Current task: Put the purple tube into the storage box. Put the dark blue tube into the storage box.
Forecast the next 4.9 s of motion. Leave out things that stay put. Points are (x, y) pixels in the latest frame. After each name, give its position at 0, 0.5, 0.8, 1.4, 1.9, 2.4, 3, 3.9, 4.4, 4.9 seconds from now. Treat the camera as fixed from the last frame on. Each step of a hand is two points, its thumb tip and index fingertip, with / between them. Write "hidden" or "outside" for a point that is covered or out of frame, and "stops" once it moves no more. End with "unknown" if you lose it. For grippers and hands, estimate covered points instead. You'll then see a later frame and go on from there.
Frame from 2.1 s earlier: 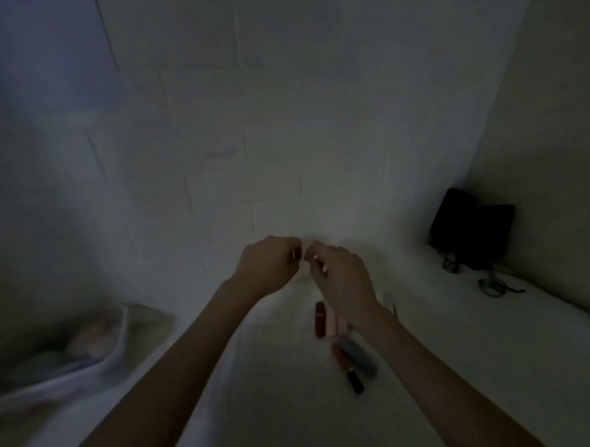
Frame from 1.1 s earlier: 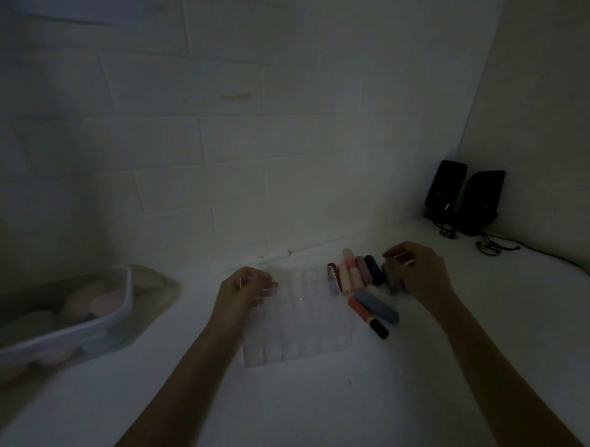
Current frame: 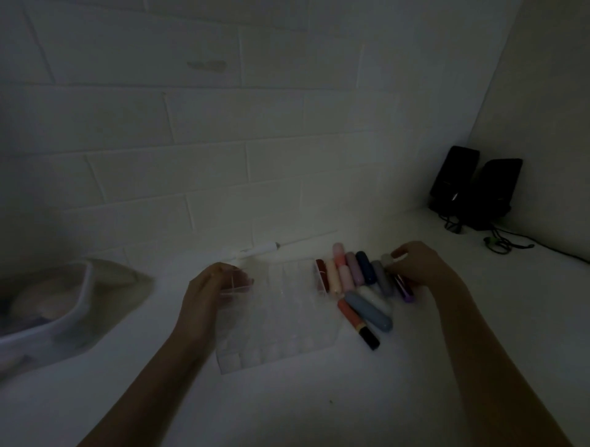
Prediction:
clear plastic storage box with compartments: (277, 315) (276, 319) (266, 327) (264, 330) (275, 318) (276, 316) (272, 325) stops
purple tube with clear cap: (400, 283) (279, 243) (218, 256) (205, 277) (200, 276) stops
dark blue tube: (366, 268) (366, 268) (366, 268) (366, 268) (364, 266) (344, 233) (265, 248) (224, 268) (207, 294) (207, 294)
light purple tube: (383, 278) (383, 278) (383, 278) (383, 278) (383, 278) (383, 278) (383, 278) (383, 278) (383, 278) (404, 279)
left hand: (232, 270)/(244, 281) (230, 266)/(250, 277) (224, 268)/(250, 280) (221, 270)/(242, 286) (218, 261)/(250, 282) (215, 260)/(247, 280) (254, 266)/(256, 245) (180, 254)/(203, 235) (231, 274)/(231, 249) (240, 278)/(240, 267)
right hand: (383, 265)/(393, 258) (283, 228)/(281, 201) (232, 248)/(252, 221) (218, 270)/(226, 236) (361, 255)/(375, 248) (343, 241)/(338, 228) (276, 248)/(276, 223) (251, 250)/(246, 237) (286, 228)/(272, 217) (395, 269)/(397, 261)

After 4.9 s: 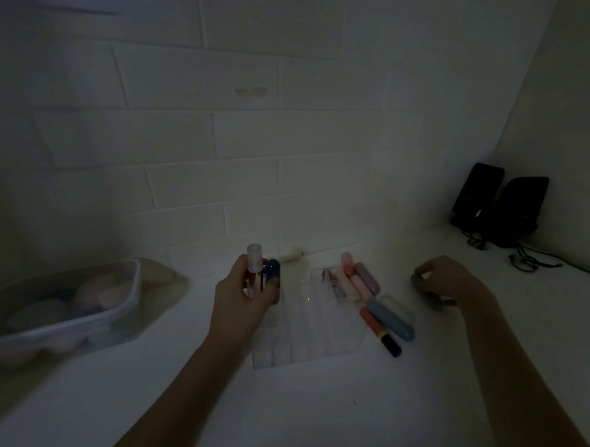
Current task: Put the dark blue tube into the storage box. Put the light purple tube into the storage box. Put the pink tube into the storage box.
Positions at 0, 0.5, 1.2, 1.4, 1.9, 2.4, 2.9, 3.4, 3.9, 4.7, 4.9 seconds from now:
light purple tube: (426, 291) (365, 253) (272, 269) (268, 277) (270, 266) (285, 254) (282, 281) (285, 287) stops
mauve pink tube: (367, 278) (367, 278) (367, 278) (367, 278) (367, 278) (367, 278) (367, 278) (367, 278) (354, 246) (300, 250) (301, 246)
left hand: (272, 281)/(273, 270) (258, 265)/(245, 239) (272, 255)/(271, 234) (275, 256)/(280, 236) (298, 282)/(286, 235) (258, 262)/(258, 238) (253, 260)/(255, 241) (257, 262)/(248, 230) (267, 268)/(259, 230) (285, 278)/(287, 263) (285, 274)/(287, 267)
right hand: (417, 281)/(419, 274) (359, 244)/(360, 235) (279, 260)/(289, 268) (280, 246)/(283, 255) (293, 236)/(290, 239) (306, 231)/(298, 222) (290, 263)/(281, 252) (372, 263)/(380, 259) (343, 237)/(346, 244) (306, 229)/(290, 217) (311, 227)/(296, 209)

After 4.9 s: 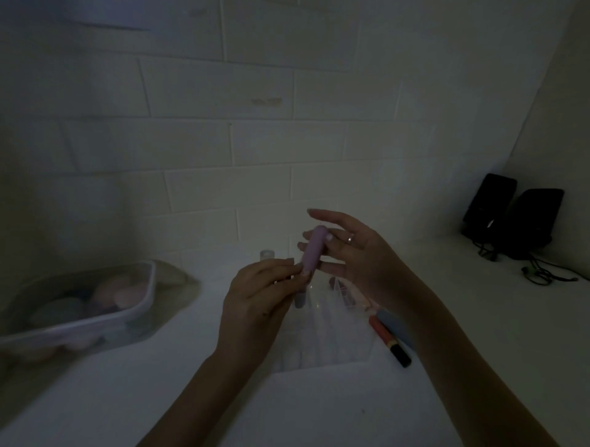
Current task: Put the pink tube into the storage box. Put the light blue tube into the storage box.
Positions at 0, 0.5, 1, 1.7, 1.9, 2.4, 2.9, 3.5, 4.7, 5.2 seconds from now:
mauve pink tube: (313, 253) (314, 256) (320, 248) (316, 284) stops
light blue tube: (395, 328) (395, 328) (395, 328) (395, 328) (395, 328) (395, 328) (399, 334) (345, 288) (308, 271) (304, 283)
left hand: (297, 280)/(299, 273) (296, 277)/(297, 267) (293, 282)/(295, 263) (273, 273)/(275, 245) (271, 272)/(271, 244) (272, 274)/(272, 245) (277, 274)/(276, 246) (330, 314)/(322, 273) (293, 275)/(292, 256) (305, 281)/(297, 268)
right hand: (323, 234)/(308, 216) (323, 233)/(316, 232) (333, 228)/(324, 222) (317, 266)/(313, 262) (338, 250)/(328, 241) (394, 292)/(404, 291) (381, 329)/(397, 319) (349, 292)/(337, 275) (317, 266)/(304, 294) (312, 260)/(309, 261)

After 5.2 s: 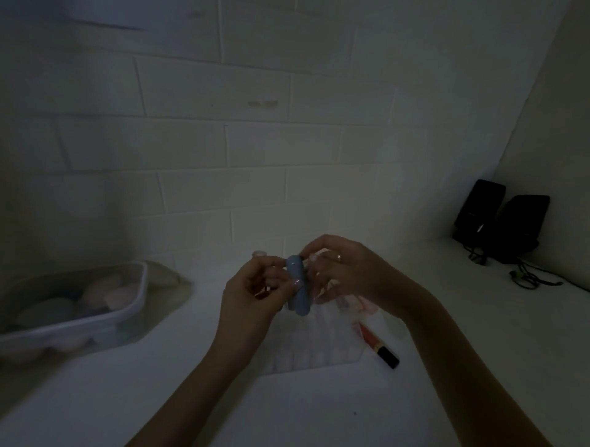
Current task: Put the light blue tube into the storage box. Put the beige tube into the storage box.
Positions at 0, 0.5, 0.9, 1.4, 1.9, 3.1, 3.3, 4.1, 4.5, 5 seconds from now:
light blue tube: (298, 285) (300, 271) (309, 271) (317, 274) (303, 268) (328, 286) stops
beige tube: (349, 296) (349, 296) (349, 296) (349, 296) (349, 296) (349, 296) (349, 296) (352, 268) (322, 266) (314, 280)
left hand: (298, 283)/(291, 270) (302, 295)/(294, 259) (294, 274)/(303, 265) (304, 281)/(321, 273) (301, 286)/(298, 270) (262, 263)/(265, 276) (261, 266)/(263, 276) (269, 268)/(270, 275) (303, 291)/(314, 263) (284, 271)/(289, 264)
right hand: (306, 262)/(303, 263) (314, 253)/(304, 249) (320, 245)/(307, 250) (312, 235)/(334, 258) (316, 239)/(316, 246) (371, 263)/(374, 260) (352, 287)/(356, 281) (356, 272)/(364, 272) (331, 256)/(318, 239) (316, 274)/(315, 268)

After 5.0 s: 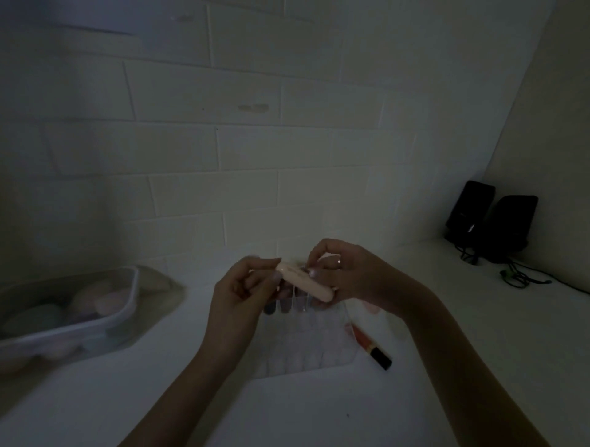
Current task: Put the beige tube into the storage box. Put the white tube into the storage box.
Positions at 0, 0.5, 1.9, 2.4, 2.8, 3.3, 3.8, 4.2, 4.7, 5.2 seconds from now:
clear plastic storage box with compartments: (303, 335) (303, 335) (301, 335) (292, 341) (290, 335) stops
beige tube: (305, 282) (348, 249) (322, 287) stops
slim white tube: hidden hidden hidden hidden hidden hidden (297, 234) (273, 259) (265, 279) (263, 293)
short pale pink tube: (371, 307) (371, 307) (371, 307) (352, 296) hidden hidden hidden hidden hidden hidden
left hand: (276, 274)/(281, 267) (255, 261)/(243, 266) (277, 302)/(254, 289) (265, 306)/(254, 310) (259, 298)/(247, 306) (258, 294)/(243, 303) (254, 264)/(250, 232) (251, 257)/(248, 240) (249, 262)/(239, 231) (258, 271)/(252, 249)
right hand: (308, 276)/(307, 271) (348, 249)/(344, 223) (377, 316)/(383, 305) (347, 271)/(357, 271) (286, 276)/(292, 277) (303, 281)/(294, 284) (308, 247)/(301, 238) (285, 256)/(269, 255) (272, 282)/(264, 247) (263, 274)/(265, 265)

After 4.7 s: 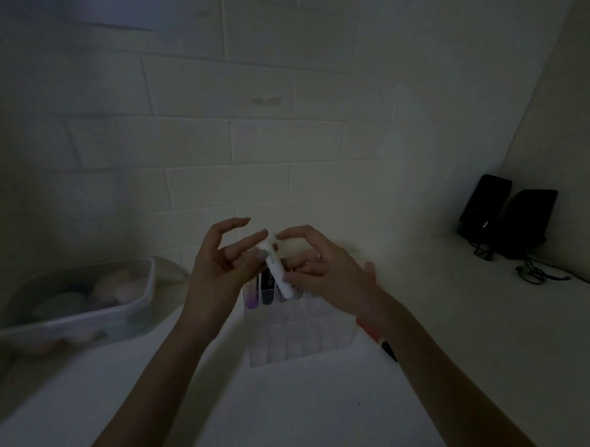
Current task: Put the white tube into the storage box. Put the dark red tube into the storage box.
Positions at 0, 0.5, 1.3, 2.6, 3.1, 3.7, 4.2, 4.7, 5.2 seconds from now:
slim white tube: (277, 270) (275, 283) (256, 298) hidden hidden hidden hidden hidden hidden
dark red tube: (343, 295) (343, 295) (343, 295) (343, 295) (343, 295) (343, 295) (345, 288) (299, 262) (272, 261)
left hand: (263, 253)/(253, 222) (271, 262)/(265, 240) (229, 246)/(233, 244) (254, 266)/(252, 251) (251, 265)/(248, 252) (253, 264)/(253, 252) (256, 262)/(252, 253) (255, 256)/(256, 249) (279, 271)/(270, 257)
right hand: (284, 272)/(277, 238) (276, 265)/(278, 256) (266, 281)/(259, 284) (368, 286)/(381, 286) (372, 293)/(390, 295) (370, 280)/(373, 278) (340, 286)/(345, 283) (301, 254)/(299, 236) (368, 330)/(380, 303)

